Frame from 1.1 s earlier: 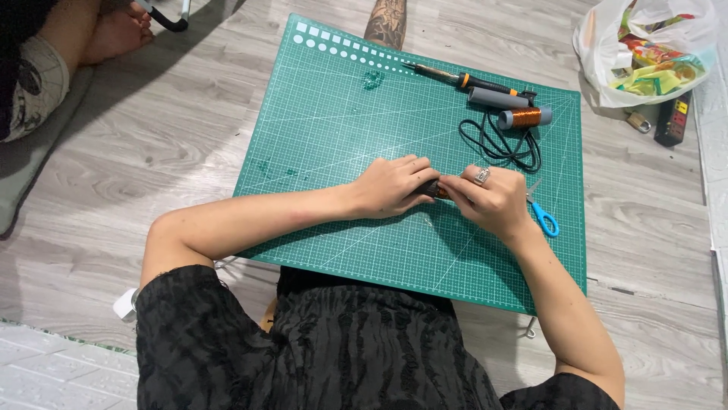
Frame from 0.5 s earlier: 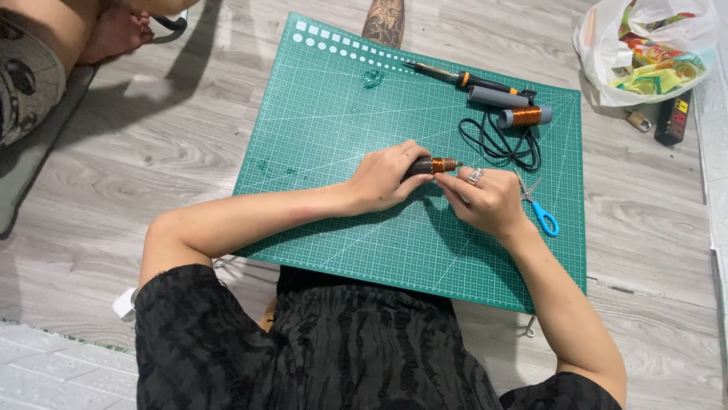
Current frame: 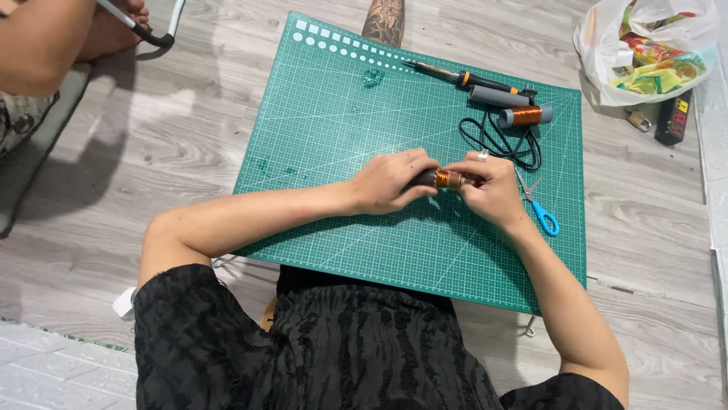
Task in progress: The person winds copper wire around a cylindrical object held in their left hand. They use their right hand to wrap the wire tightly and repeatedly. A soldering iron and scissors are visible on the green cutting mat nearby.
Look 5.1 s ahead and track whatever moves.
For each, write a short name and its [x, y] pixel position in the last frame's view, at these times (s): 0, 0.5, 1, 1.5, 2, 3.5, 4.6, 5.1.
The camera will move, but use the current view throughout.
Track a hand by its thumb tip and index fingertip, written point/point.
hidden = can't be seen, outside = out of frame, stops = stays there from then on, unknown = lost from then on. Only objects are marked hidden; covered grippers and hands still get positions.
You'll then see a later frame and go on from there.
dark cylindrical tool wound with copper wire: [436, 179] [437, 191] [430, 167] [439, 191] [436, 187] [432, 178] [419, 141] [409, 145]
left hand: [436, 188]/[435, 168] [435, 200]/[433, 178] [430, 177]/[434, 156] [436, 198]/[449, 175] [433, 197]/[437, 170] [432, 184]/[438, 167] [415, 141]/[430, 134] [417, 133]/[419, 148]
right hand: [446, 176]/[447, 178] [462, 162]/[457, 165] [448, 174]/[446, 179] [454, 175]/[445, 172] [452, 166]/[452, 172] [448, 170]/[449, 171] [435, 179]/[428, 177] [431, 184]/[425, 185]

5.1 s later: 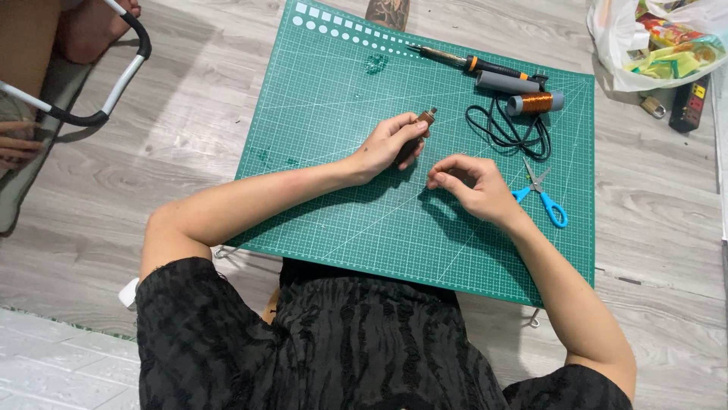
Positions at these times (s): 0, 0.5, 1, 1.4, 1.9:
dark cylindrical tool wound with copper wire: [414, 136] [411, 138] [410, 138] [406, 135] [399, 131]
left hand: [423, 123]/[425, 138] [429, 142]/[430, 142] [428, 145]/[428, 139] [426, 142]/[424, 136] [420, 130]/[418, 128]
right hand: [437, 176]/[431, 177] [439, 168]/[435, 166] [439, 168]/[441, 143] [439, 165]/[437, 157] [423, 187]/[414, 171]

